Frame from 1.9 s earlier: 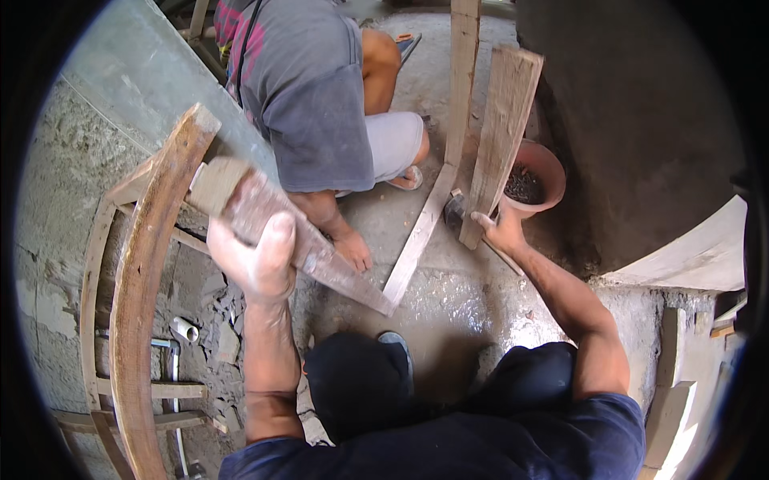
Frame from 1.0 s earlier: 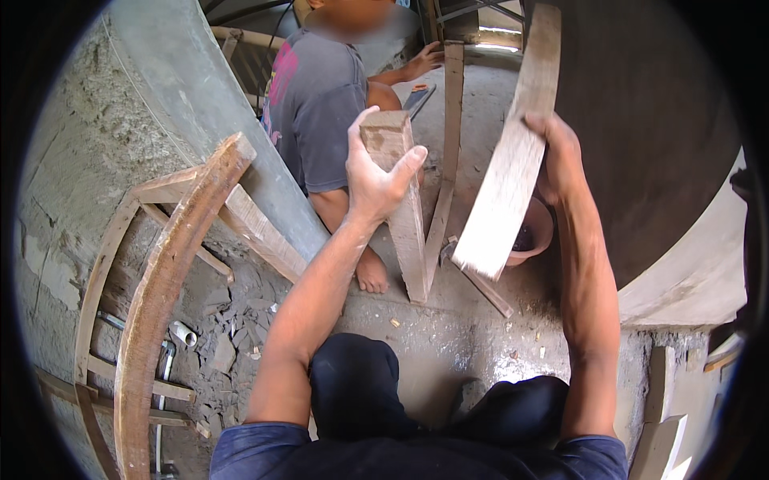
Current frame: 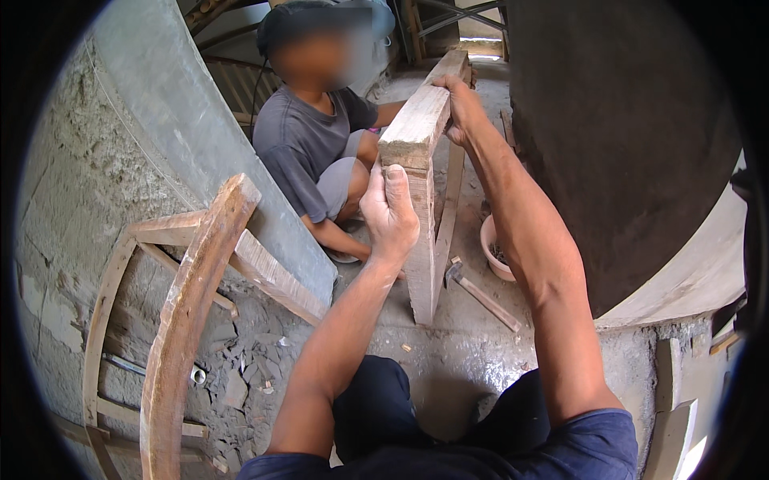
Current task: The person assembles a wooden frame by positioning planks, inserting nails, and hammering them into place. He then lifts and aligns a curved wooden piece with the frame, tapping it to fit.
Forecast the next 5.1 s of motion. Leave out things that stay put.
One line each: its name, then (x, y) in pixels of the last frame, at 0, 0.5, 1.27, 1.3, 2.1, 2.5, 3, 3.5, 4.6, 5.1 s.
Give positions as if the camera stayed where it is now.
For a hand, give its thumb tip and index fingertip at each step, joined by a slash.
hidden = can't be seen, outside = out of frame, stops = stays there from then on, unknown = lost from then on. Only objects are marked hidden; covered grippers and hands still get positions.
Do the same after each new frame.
flat wooden plank: (430, 102) (419, 102) (432, 98) (431, 97) (420, 100) (418, 103) (425, 103) hidden (429, 101) (455, 81)
thick wooden post: (419, 246) (420, 243) (426, 248) (427, 247) (414, 245) (407, 249) (402, 250) (411, 239) (410, 244) (409, 237)
left hand: (396, 167)/(406, 158) (374, 169)/(391, 162) (364, 166)/(383, 157) (365, 166)/(384, 157) (390, 161)/(385, 116) (404, 162)/(398, 117) (418, 171)/(401, 116) (402, 159)/(390, 109) (408, 172)/(391, 118) (415, 175)/(404, 122)
right hand: (434, 78)/(422, 86) (425, 80)/(415, 92) (420, 112)/(400, 121) (419, 113)/(399, 122) (452, 113)/(418, 123) (453, 116)/(412, 121) (454, 120)/(470, 99) (437, 85)/(434, 64) (438, 92)/(437, 70) (443, 79)/(445, 53)

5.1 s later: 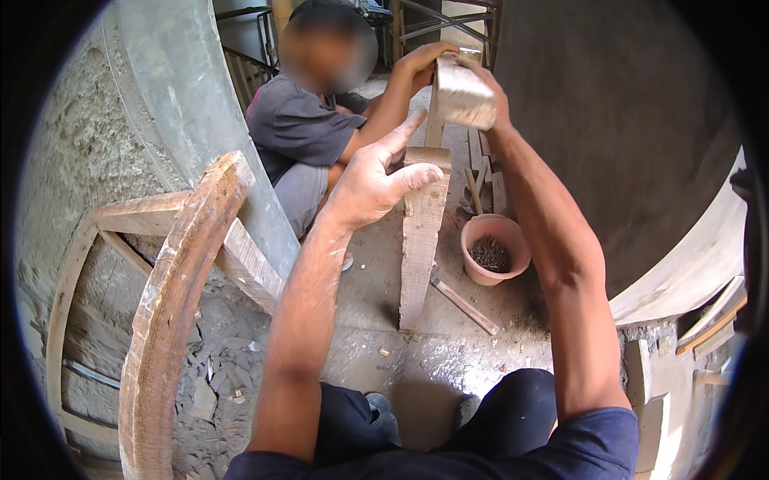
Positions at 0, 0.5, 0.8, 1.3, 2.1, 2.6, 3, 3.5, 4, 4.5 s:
flat wooden plank: (463, 86) (498, 23) (527, 74) (449, 103) (429, 105) (425, 106) (411, 100) (357, 98) (430, 100) (432, 98)
thick wooden post: (421, 238) (422, 236) (422, 239) (421, 242) (417, 240) (417, 243) (409, 232) (376, 231) (422, 244) (416, 238)
long steel nail: hidden hidden hidden hidden hidden hidden hidden hidden (524, 208) (539, 210)
left hand: (438, 173)/(422, 118) (434, 181)/(411, 126) (441, 180)/(413, 117) (453, 186)/(399, 96) (426, 161)/(413, 122) (423, 158)/(413, 121) (413, 155)/(399, 111) (372, 142)/(357, 106) (458, 160)/(457, 113) (538, 218)/(541, 196)
right hand: (451, 83)/(457, 58) outside outside (440, 62)/(431, 68) (440, 67)/(429, 64) (439, 61)/(425, 63) (470, 181)/(469, 189) (487, 270)/(490, 266) (524, 220)/(524, 215) (527, 221)/(509, 230)

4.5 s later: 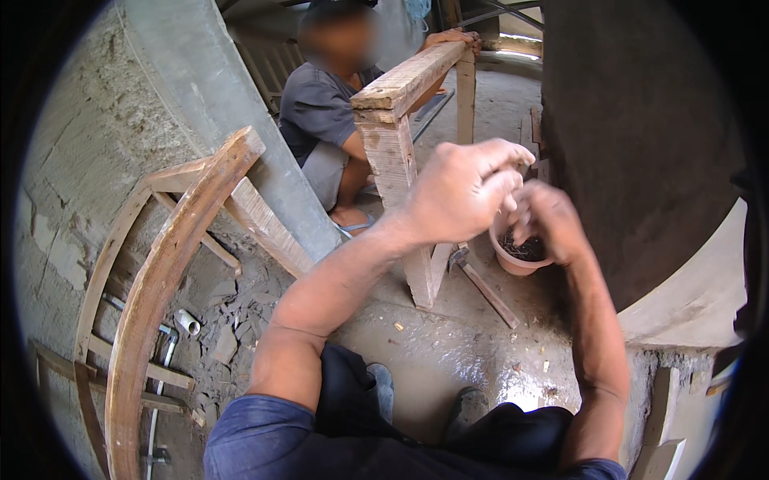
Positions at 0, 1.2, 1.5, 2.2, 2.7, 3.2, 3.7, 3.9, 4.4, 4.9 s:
claw hammer with wooden handle: (483, 288) (479, 276) (508, 286) (501, 246) (545, 31) outside outside outside (413, 4) outside
long steel nail: (519, 172) (369, 72) (375, 90) (397, 88) (392, 78) (384, 78) (392, 80) (391, 80) (397, 79) (398, 79)
left hand: (514, 179)/(524, 157) (364, 64)/(372, 59) (373, 76)/(379, 76) (391, 84)/(389, 83) (382, 75)/(391, 80) (378, 68)/(392, 77) (381, 68)/(394, 80) (383, 71)/(393, 81) (390, 75)/(392, 79) (389, 75)/(390, 79)
right hand: (530, 194)/(514, 204) (488, 295)/(496, 284) (510, 313)/(520, 306) (520, 267)/(520, 278) (552, 74)/(553, 76) (519, 33)/(527, 10) (521, 47)/(523, 23) (514, 36)/(516, 9) (494, 12)/outside outside

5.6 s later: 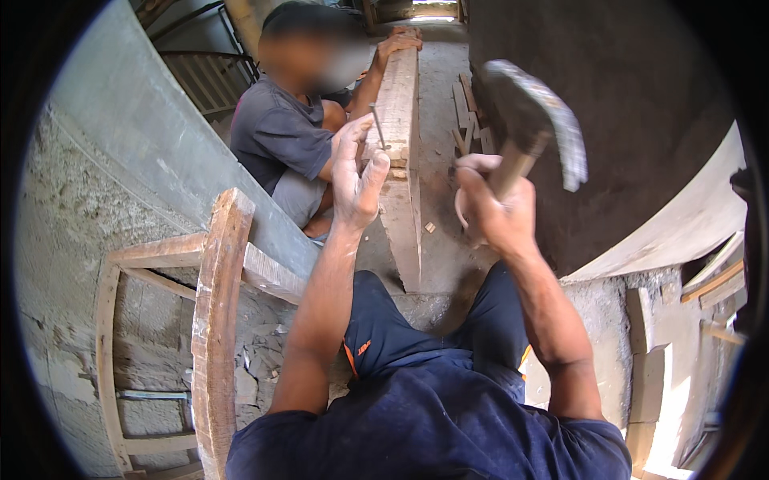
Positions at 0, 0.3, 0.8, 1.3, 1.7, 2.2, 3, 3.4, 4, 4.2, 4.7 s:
flat wooden plank: (398, 94) (400, 95) (401, 95) (415, 95) (426, 104) (423, 104) (413, 105) (413, 96) (412, 92) (409, 92) (405, 101)
thick wooden post: (401, 228) (407, 234) (408, 236) (414, 240) (423, 239) (422, 246) (412, 245) (409, 233) (411, 238) (411, 234) (408, 230)
claw hammer with wooden handle: (519, 154) (441, 159) (447, 169) (453, 181) (451, 166) (434, 169) (438, 173) (451, 168) (440, 83) (438, 85) (428, 106)
left hand: (385, 154)/(363, 115) (405, 179)/(371, 130) (406, 179)/(369, 136) (418, 184)/(380, 136) (416, 183)/(388, 132) (399, 178)/(382, 134) (381, 174)/(387, 133) (385, 175)/(392, 136) (379, 169)/(389, 135) stops
right hand: (463, 181)/(459, 175) (410, 181)/(415, 161) (410, 184)/(413, 160) (414, 192)/(422, 161) (416, 194)/(422, 167) (403, 201)/(422, 167) (403, 195)/(421, 169) (424, 182)/(429, 173) (413, 77)/(409, 89) (410, 89)/(410, 90) (404, 88)/(402, 87)

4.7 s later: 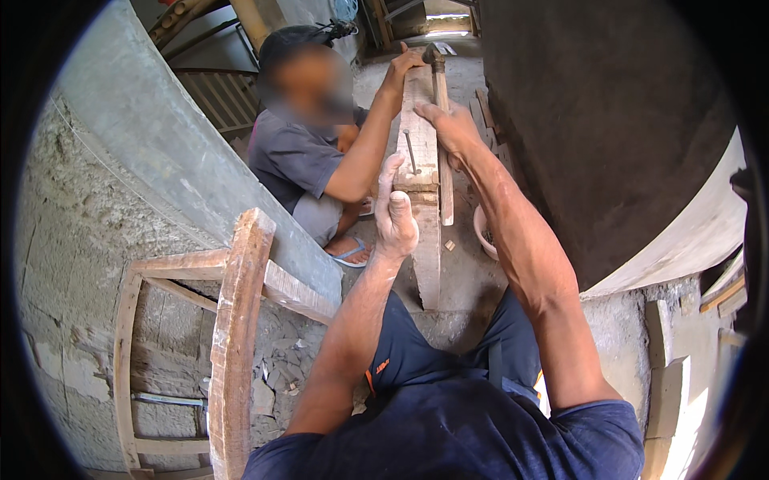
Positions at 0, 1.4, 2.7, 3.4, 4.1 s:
claw hammer with wooden handle: (442, 126) (426, 130) (439, 134) (453, 123) (547, 59)
left hand: (395, 195)/(399, 154) (378, 194)/(381, 154) (363, 149)/(390, 136) (416, 133)/(440, 124) (417, 133)/(445, 131)
right hand: (418, 109)/(416, 107) (407, 105)/(410, 104) (416, 105)/(418, 103) (426, 108)/(432, 105) (590, 124)/(589, 110)

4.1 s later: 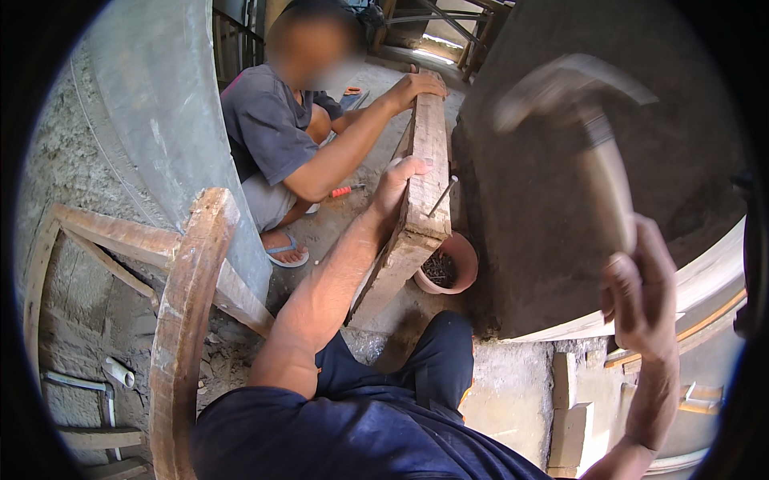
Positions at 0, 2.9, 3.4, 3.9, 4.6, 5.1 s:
flat wooden plank: (430, 150) (428, 150) (425, 148) (418, 146) (410, 140) (411, 140)
claw hammer with wooden handle: (607, 180) (691, 146) (643, 162) (662, 307) (499, 272) (425, 303)
left hand: (422, 162)/(444, 168) (416, 152)/(437, 158) (415, 149)/(438, 156) (402, 146)/(430, 150) (406, 138)/(417, 142) (406, 137)/(423, 153)
right hand: (621, 250)/(612, 227) (683, 198)/(666, 201) (645, 261)/(645, 253) (720, 271)/(704, 234) (489, 303)/(497, 273) (437, 306)/(445, 282)

